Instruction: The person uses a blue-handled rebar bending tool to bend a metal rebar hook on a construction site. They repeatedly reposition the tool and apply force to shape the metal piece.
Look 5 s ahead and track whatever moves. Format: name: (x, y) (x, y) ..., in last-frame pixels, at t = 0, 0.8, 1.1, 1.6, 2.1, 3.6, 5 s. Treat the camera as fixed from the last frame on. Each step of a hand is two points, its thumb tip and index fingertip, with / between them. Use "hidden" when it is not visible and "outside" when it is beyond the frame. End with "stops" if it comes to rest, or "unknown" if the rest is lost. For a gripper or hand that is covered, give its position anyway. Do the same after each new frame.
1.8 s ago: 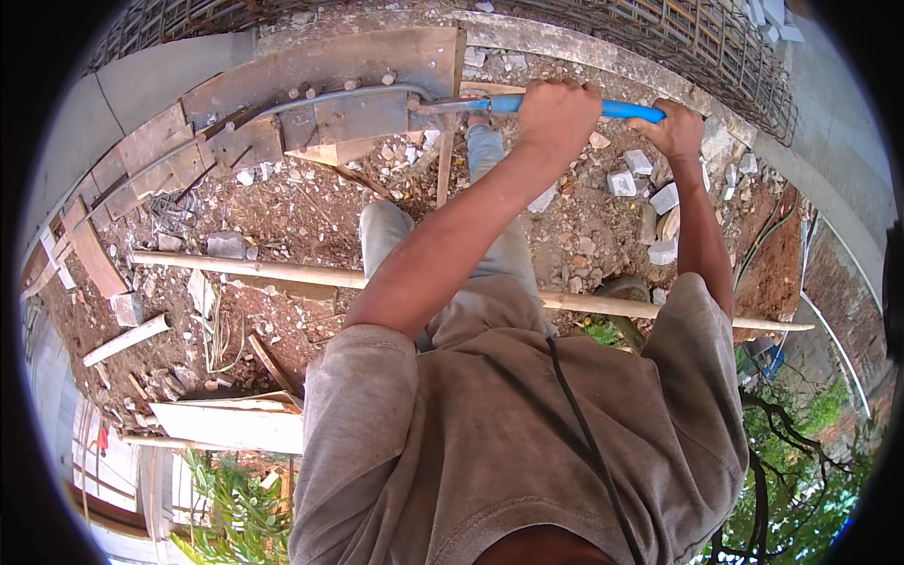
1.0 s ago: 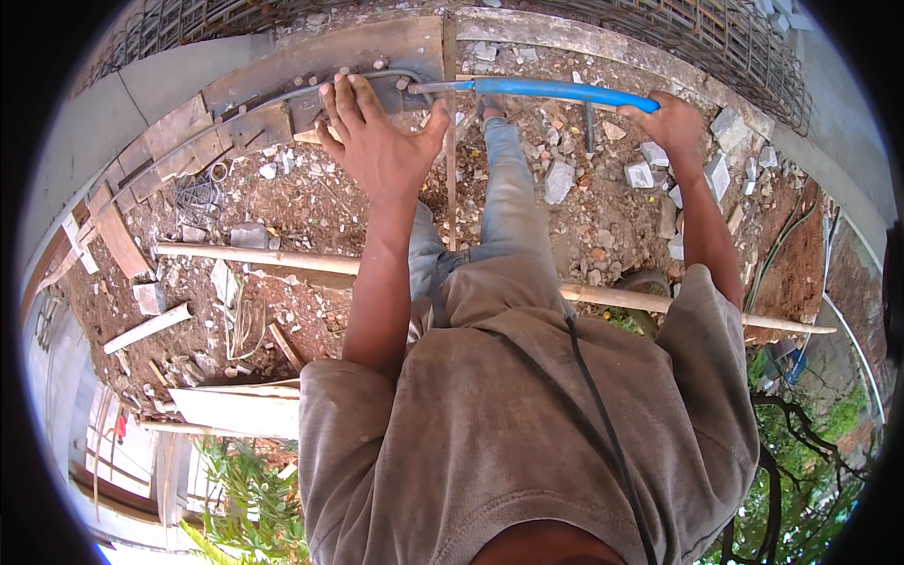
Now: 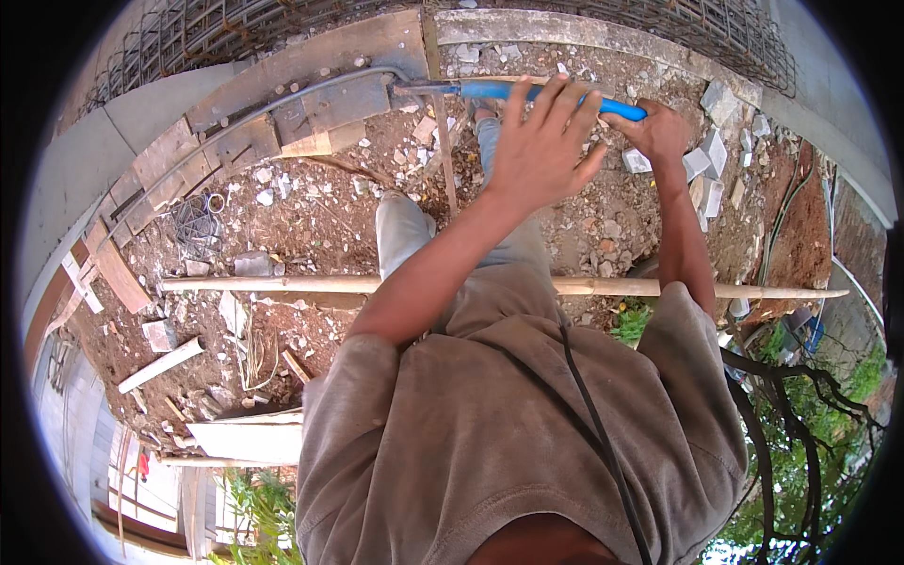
blue-handled rebar bending tool: (520, 92) (514, 106) (503, 125) (499, 123) (505, 124) outside (597, 32)
bent steel rebar rod: (226, 129) (226, 129) (226, 129) (226, 129) (226, 129) (209, 259) (374, 80)
left hand: (601, 152)/(596, 89) (566, 121)/(561, 120) (553, 146)/(545, 148) (546, 150)/(539, 149) (413, 116)/(393, 98) unknown
right hand: (598, 118)/(637, 117) (583, 144)/(618, 146) (562, 172)/(597, 178) (552, 173)/(586, 183) (563, 174)/(587, 179) (597, 67)/(576, 27) (652, 93)/(668, 90)

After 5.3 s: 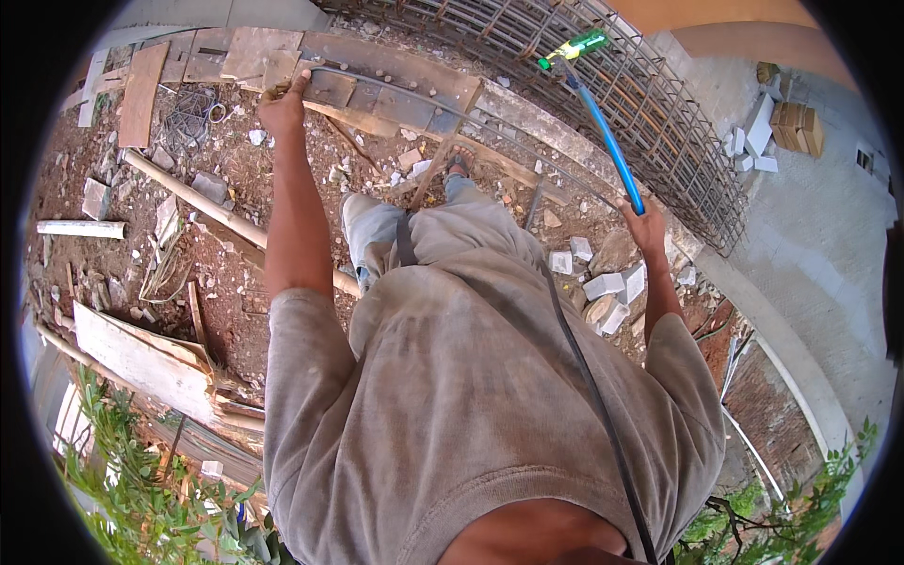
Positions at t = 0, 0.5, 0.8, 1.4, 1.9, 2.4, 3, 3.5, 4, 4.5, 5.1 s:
blue-handled rebar bending tool: (605, 130) (575, 101) (544, 64) (539, 64) (538, 70) (537, 69) (540, 73) (544, 91) (540, 142) (538, 142) (527, 162)
bent steel rebar rod: (417, 96) (438, 108) (435, 111) (434, 111) (435, 112) (437, 107) (438, 110) (440, 107) (436, 100) (438, 102) (448, 94)
left hand: (307, 75)/(292, 89) (306, 78)/(280, 92) (301, 83)/(283, 95) (302, 81)/(285, 94) (298, 85)/(278, 98) (311, 113)/(301, 136) (602, 204)/(571, 200) (572, 237)/(548, 224) (487, 267)/(471, 259) (474, 266)/(463, 259) (445, 268)/(433, 260)
right hand: (616, 200)/(631, 204) (575, 116)/(593, 100) (548, 80)/(560, 53) (542, 80)/(551, 51) (538, 84)/(554, 61) (535, 86)/(558, 64) (544, 84)/(564, 63) (546, 101)/(578, 91) (533, 153)/(568, 151) (538, 154)/(572, 151) (514, 167)/(547, 179)

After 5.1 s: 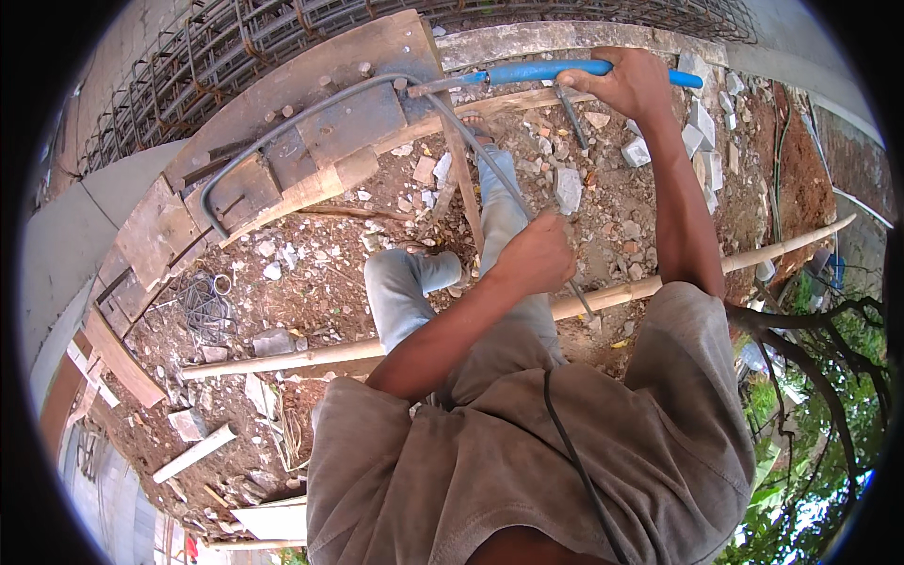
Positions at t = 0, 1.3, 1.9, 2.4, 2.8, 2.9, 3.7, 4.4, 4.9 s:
blue-handled rebar bending tool: (558, 69) (557, 106) (556, 115) (560, 109) (562, 109) (560, 109) (549, 133) (546, 93) (479, 142)
bent steel rebar rod: (395, 76) (383, 53) (381, 53) (387, 51) (389, 50) (386, 51) (388, 64) (401, 65) (366, 115)
left hand: (565, 263)/(545, 263) (488, 303)/(478, 295) (483, 303)/(471, 296) (493, 292)/(488, 267) (492, 274)/(487, 274) (479, 270)/(493, 282) (457, 287)/(466, 315) (486, 292)/(502, 316) (484, 276)/(507, 286)
right hand: (554, 86)/(594, 74) (543, 124)/(591, 121) (534, 130)/(583, 143) (544, 124)/(582, 128) (545, 126)/(575, 120) (553, 126)/(574, 117) (559, 148)/(584, 163) (543, 148)/(559, 156) (471, 253)/(438, 226)

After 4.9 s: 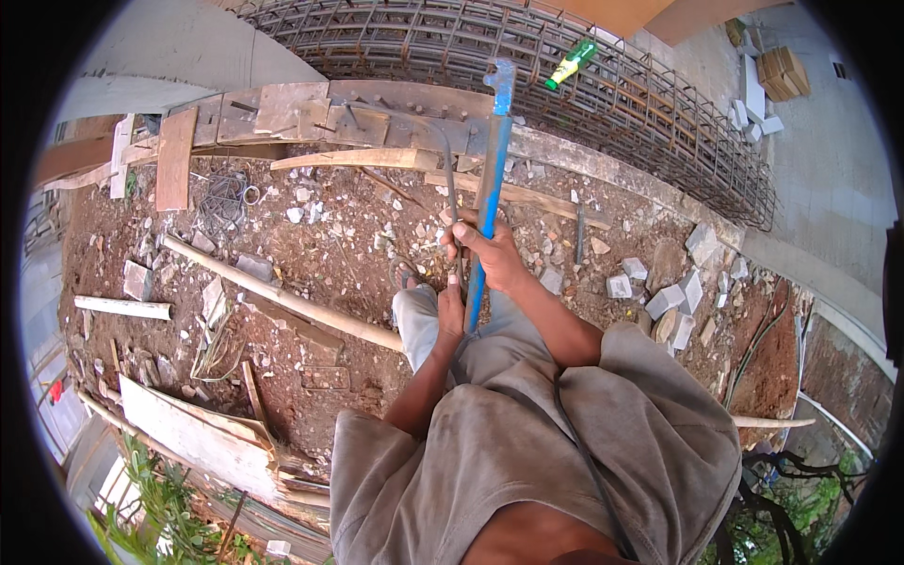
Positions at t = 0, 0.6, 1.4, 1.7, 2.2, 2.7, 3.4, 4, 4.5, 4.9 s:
blue-handled rebar bending tool: (493, 177) (441, 145) (584, 29) (596, 41) (669, 109) (647, 112) (561, 133) (618, 166) (580, 102) (540, 83)
bent steel rebar rod: (445, 141) (393, 153) (453, 39) (499, 39) (488, 29) (457, 47) (420, 117) (429, 117) (421, 132) (417, 138)
left hand: (453, 277)/(464, 297) (463, 245)/(479, 261) (398, 146)/(427, 162) (429, 188)/(454, 216) (399, 238)/(411, 282) (381, 210)/(403, 242) (397, 199)/(408, 219) (405, 181)/(402, 204) (397, 193)/(398, 220) (396, 199)/(397, 229)
right hand: (460, 223)/(449, 210) (410, 193)/(406, 191) (570, 64)/(573, 59) (593, 79)/(604, 73) (669, 134)/(692, 131) (644, 140)/(666, 137) (539, 142)/(562, 140) (606, 192)/(613, 199) (581, 116)/(602, 99) (554, 87)/(558, 70)

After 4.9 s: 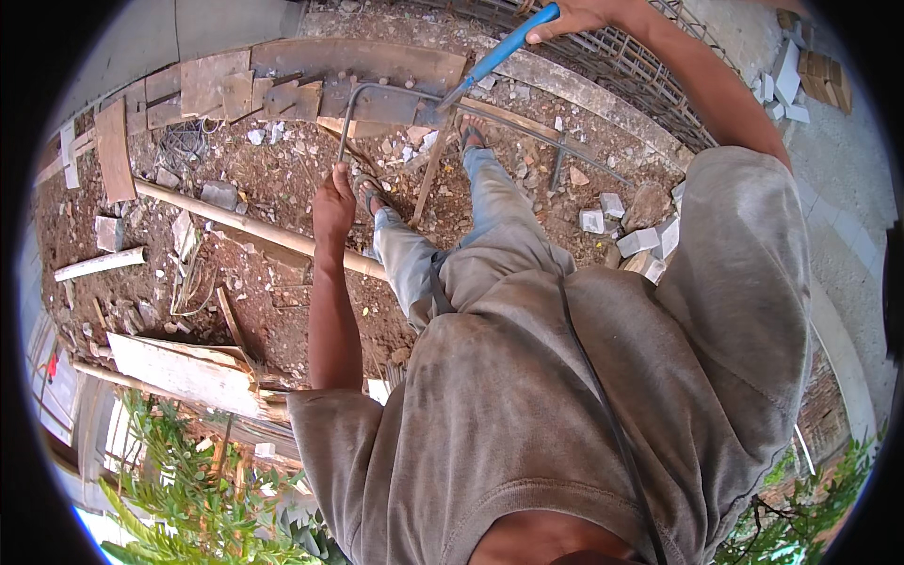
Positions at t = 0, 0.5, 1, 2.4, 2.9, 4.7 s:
blue-handled rebar bending tool: (525, 31) (537, 36) (539, 41) (541, 149) (560, 192) (524, 159)
bent steel rebar rod: (367, 85) (368, 82) (367, 84) (394, 72) (353, 96) (390, 72)
left hand: (341, 163)/(346, 186) (342, 161)/(346, 187) (341, 163)/(345, 188) (342, 151)/(339, 180) stops
right hand: (542, 41)/(553, 16) (565, 40)/(583, 19) (576, 38)/(596, 8) (542, 176)/(577, 194) (528, 184)/(562, 204) (524, 181)/(554, 198)

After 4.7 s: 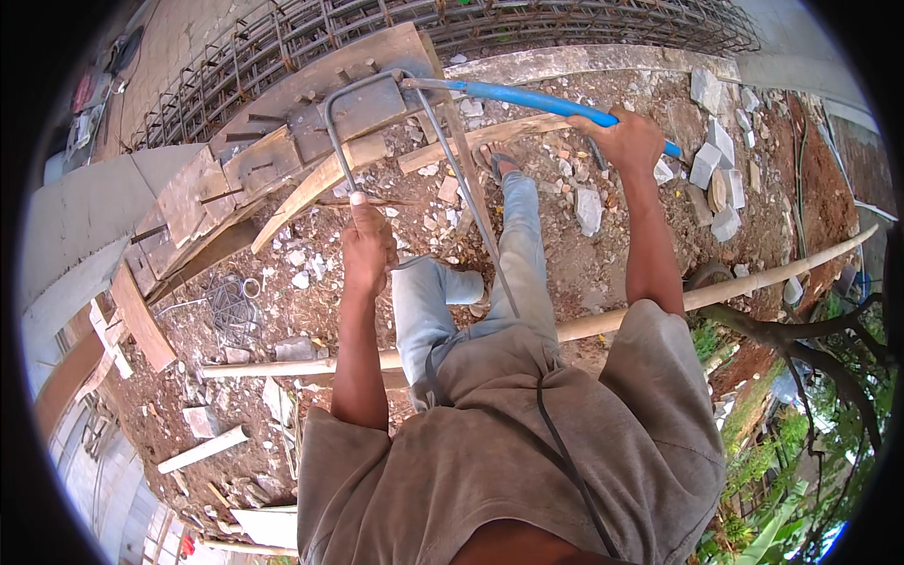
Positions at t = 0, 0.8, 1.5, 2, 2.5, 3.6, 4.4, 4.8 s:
bent steel rebar rod: (353, 86) (353, 79) (349, 79) (351, 79) (349, 82) (349, 87) (301, 85) outside
left hand: (355, 193)/(372, 233) (355, 185)/(373, 225) (332, 219)/(377, 217) (364, 217)/(391, 227) (363, 206)/(386, 226) (366, 214)/(389, 220) (242, 117)/(271, 105) outside
right hand: (567, 122)/(609, 126) (556, 139)/(603, 152) (558, 132)/(602, 144) (559, 128)/(603, 146) (567, 132)/(600, 148) (582, 130)/(609, 133) outside unknown

